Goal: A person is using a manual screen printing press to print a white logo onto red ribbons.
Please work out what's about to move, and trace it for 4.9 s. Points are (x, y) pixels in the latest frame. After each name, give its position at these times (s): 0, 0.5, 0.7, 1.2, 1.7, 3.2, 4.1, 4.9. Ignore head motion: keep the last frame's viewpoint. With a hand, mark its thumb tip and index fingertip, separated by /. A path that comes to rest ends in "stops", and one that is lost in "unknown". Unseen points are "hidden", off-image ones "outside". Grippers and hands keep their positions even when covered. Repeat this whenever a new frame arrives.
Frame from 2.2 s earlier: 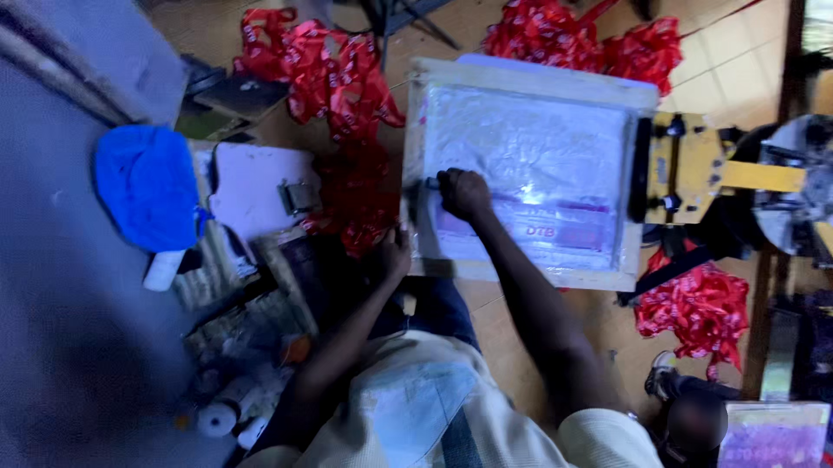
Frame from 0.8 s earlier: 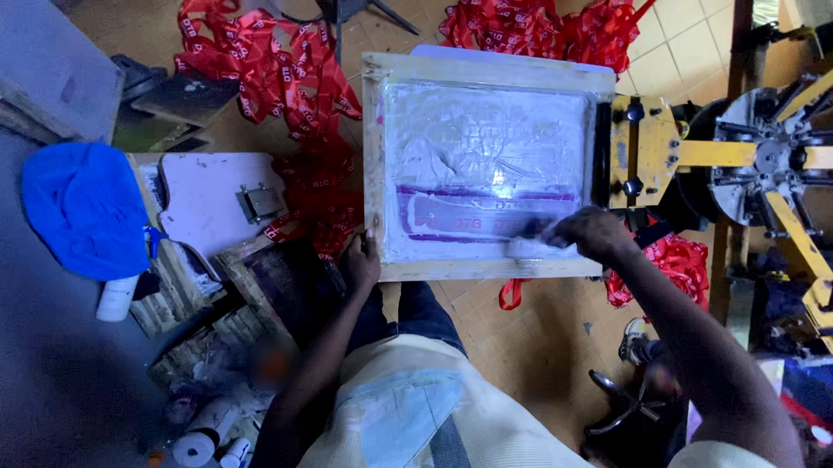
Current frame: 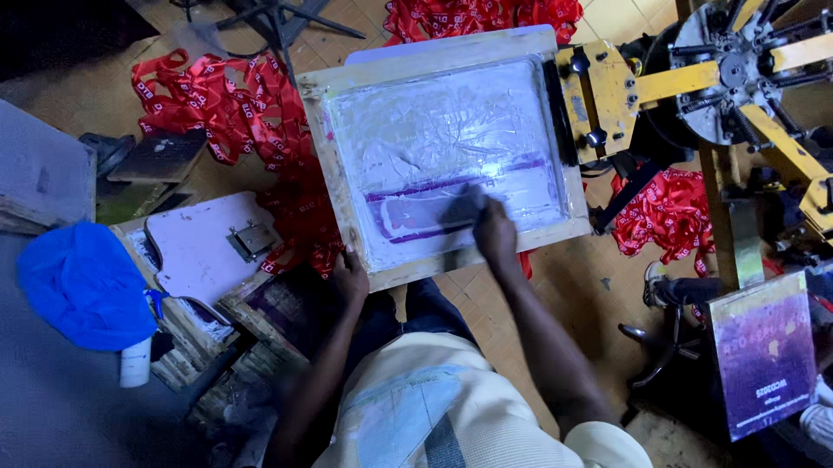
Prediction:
small dark squeegee: (467, 208) (522, 188) (462, 201) (362, 227) (551, 181) (473, 183) (657, 44) (657, 44)
wooden-framed printing screen: (444, 156) (441, 156) (441, 149) (436, 155) (434, 155) (437, 165) (449, 166) (528, 71)
left hand: (349, 247)/(351, 253) (349, 250)/(352, 252) (350, 246)/(353, 249) (346, 254)/(350, 258) (350, 245)/(351, 253) (351, 250)/(354, 262) (349, 276)/(357, 290) (362, 229)/(379, 238)
right hand: (485, 219)/(483, 199) (531, 191)/(543, 192) (475, 205)/(484, 205) (379, 236)/(385, 224) (559, 178)/(570, 177) (482, 181)/(493, 177) (526, 181)/(535, 175) (531, 222)/(539, 220)

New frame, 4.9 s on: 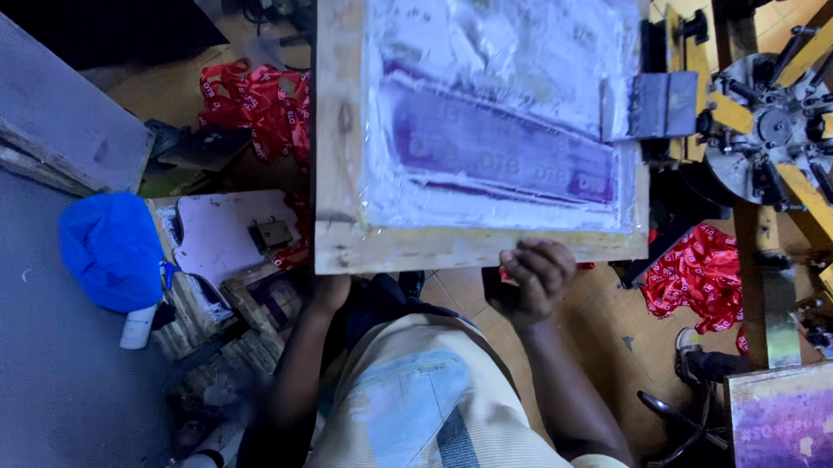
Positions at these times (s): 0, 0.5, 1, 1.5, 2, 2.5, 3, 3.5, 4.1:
wooden-framed printing screen: (488, 104) (484, 77) (489, 108) stops
red ribbon with white logos: hidden (429, 225) (429, 225) (471, 254) (486, 260) (512, 274) (426, 263) (411, 261) (409, 256)
left hand: (339, 238)/(355, 250) (373, 269)/(380, 279) (379, 251)/(386, 255) (375, 258)/(382, 258) (383, 262)/(381, 262) (369, 255)/(363, 258) (240, 267)/(236, 262) (207, 272)/(212, 262) (203, 263)/(210, 265)
right hand: (494, 256)/(503, 256) (531, 238)/(544, 231) (549, 237)/(559, 242) (601, 239)/(589, 242) (600, 241)/(604, 242) (670, 281)/(669, 276) (609, 241)/(616, 252) (595, 238)/(605, 248) (590, 240)/(600, 245)

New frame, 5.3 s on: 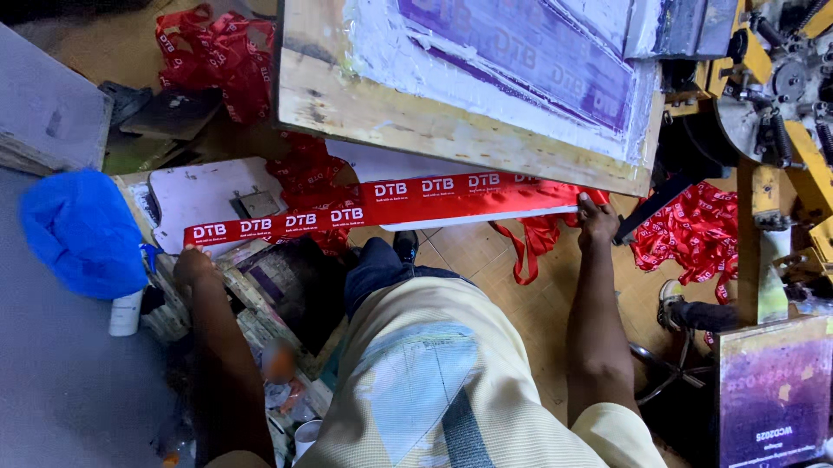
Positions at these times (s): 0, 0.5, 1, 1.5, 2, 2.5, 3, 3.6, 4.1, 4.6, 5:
red ribbon with white logos: (391, 213) (388, 213) (436, 203) (471, 228) stops
red ribbon with white logos: (469, 185) (469, 185) (469, 185) (469, 185) (437, 188) (460, 190) (474, 189) (478, 201) (455, 210) (392, 213) (387, 212)
left hand: (199, 250)/(200, 244) (193, 245)/(201, 245) (375, 223)/(369, 224) (329, 230)/(317, 223) (330, 191)/(348, 205) (352, 208)/(357, 212) (360, 202)/(356, 204) (365, 203)/(363, 201) (271, 223)/(259, 222) (188, 227)/(204, 227) (195, 239)/(186, 240)
right hand: (582, 192)/(590, 199) (579, 191)/(589, 199) (468, 219)/(471, 215) (553, 205)/(553, 199) (540, 206)/(519, 210) (587, 174)/(602, 184) (603, 177)/(597, 175) (621, 206)/(619, 193) (651, 204)/(649, 212) (601, 184)/(608, 184) (595, 185)/(603, 191)

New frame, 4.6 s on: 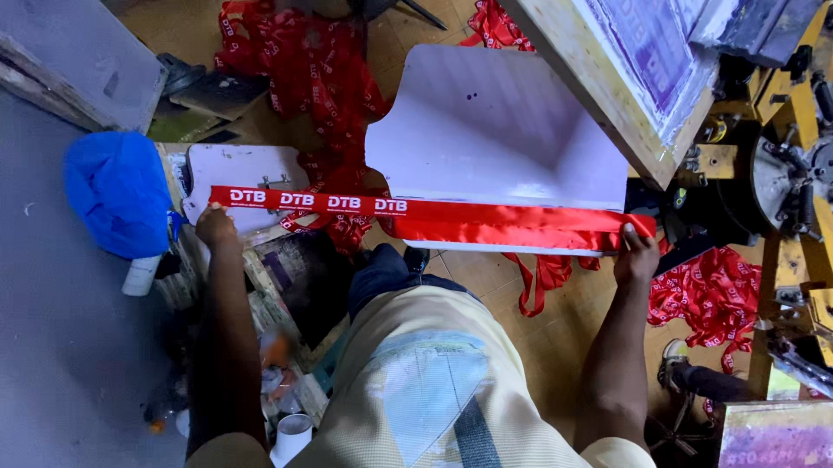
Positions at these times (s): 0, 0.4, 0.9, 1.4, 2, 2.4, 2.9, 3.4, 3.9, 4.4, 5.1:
small dark squeegee: (752, 29) (752, 29) (752, 29) (752, 29) (752, 29) (752, 29) (752, 29) (752, 29) (752, 29) (634, 154) (602, 132)
wooden-framed printing screen: (631, 26) (631, 26) (631, 26) (631, 26) (631, 26) (631, 26) (631, 26) outside (560, 79) (494, 161) (491, 162)
red ribbon with white logos: (423, 211) (417, 210) (419, 211) (418, 209) (423, 207) (505, 204) (505, 204) (505, 204) hidden hidden hidden
left hand: (219, 196)/(233, 199) (223, 210)/(213, 209) (212, 203)/(217, 206) (214, 212)/(220, 215) (224, 198)/(217, 208) (431, 221)/(432, 200) (352, 216)/(352, 219) (374, 229)/(375, 253) (339, 180)/(352, 219) (358, 211)/(357, 236) (358, 217)/(361, 239)
right hand: (628, 223)/(635, 224) (620, 224)/(627, 232) (622, 221)/(627, 235) (619, 219)/(624, 236) (619, 218)/(633, 235) (449, 226)/(466, 209) (574, 196)/(585, 189) (619, 142)/(623, 144) (570, 270)/(595, 263) (643, 149)/(668, 152) (601, 127)/(607, 133)

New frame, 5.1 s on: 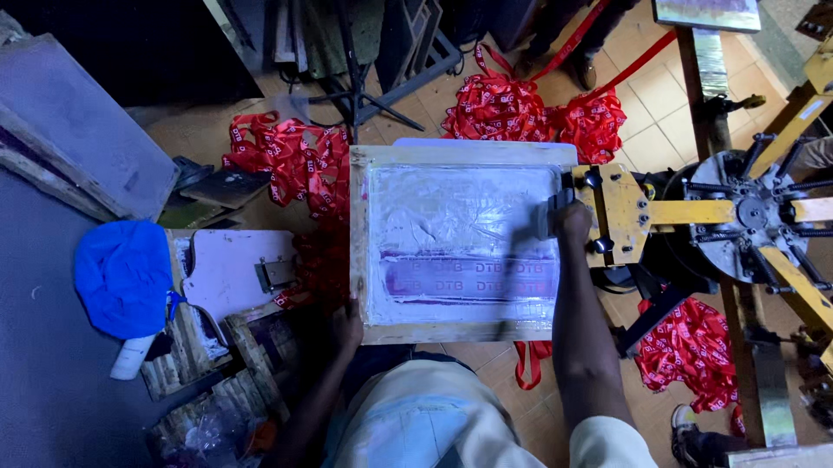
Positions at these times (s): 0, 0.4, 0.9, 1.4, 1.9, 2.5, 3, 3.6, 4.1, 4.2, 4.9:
small dark squeegee: (556, 214) (500, 218) (438, 246) (559, 273) (472, 281) (456, 278) (403, 272) (523, 271) (399, 265) (376, 266) (509, 249)
wooden-framed printing screen: (466, 243) (466, 240) (460, 238) (457, 241) (463, 239) (458, 236) (455, 237) (451, 231) (448, 227) (449, 228) (448, 241)
right hand: (559, 209)/(565, 213) (509, 219)/(517, 213) (462, 251)/(460, 245) (566, 271)/(574, 268) (498, 296)/(502, 281) (477, 290)/(483, 286) (429, 283)/(434, 282) (538, 283)/(550, 279) (432, 283)/(435, 278) (403, 282)/(409, 278) (517, 251)/(531, 243)

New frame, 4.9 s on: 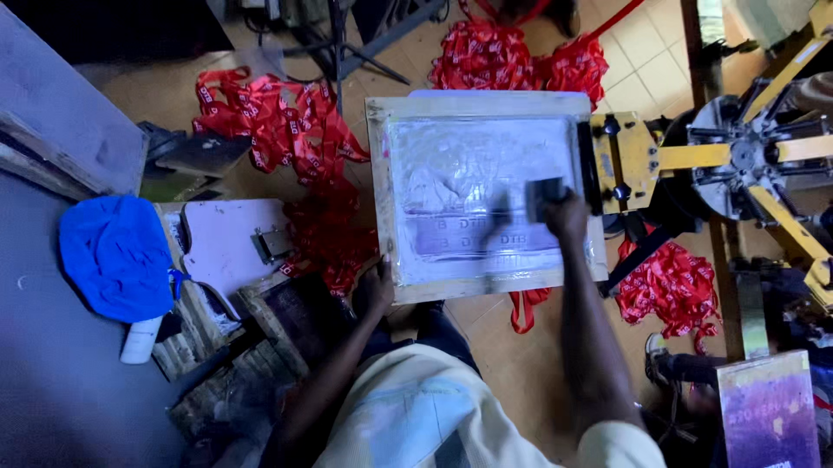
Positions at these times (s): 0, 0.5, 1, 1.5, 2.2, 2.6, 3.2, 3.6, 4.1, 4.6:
small dark squeegee: (544, 200) (582, 184) (683, 107) (683, 107) (683, 107) (683, 107) (683, 107) (683, 107) hidden hidden
wooden-framed printing screen: (484, 196) (494, 198) (574, 157) (622, 142) (638, 96) stops
red ribbon with white logos: hidden hidden hidden hidden hidden (501, 249) (506, 249) (512, 246) (541, 249) (458, 241)
left hand: (387, 257)/(387, 274) (390, 276)/(391, 293) (432, 266)/(411, 305) (423, 248)/(416, 239) (419, 266)/(416, 270) (406, 258)/(410, 263) (408, 268)/(404, 264) (410, 259)/(405, 260) (372, 245)/(366, 243) (260, 256)/(271, 243)
right hand: (542, 203)/(553, 194) (577, 181)/(595, 165) (498, 319)/(508, 289) (575, 273)/(587, 261) (632, 250)/(637, 253) (589, 253)/(593, 265) (610, 240)/(606, 250) (619, 243)/(621, 246) (702, 257)/(698, 255) (612, 234)/(622, 239)

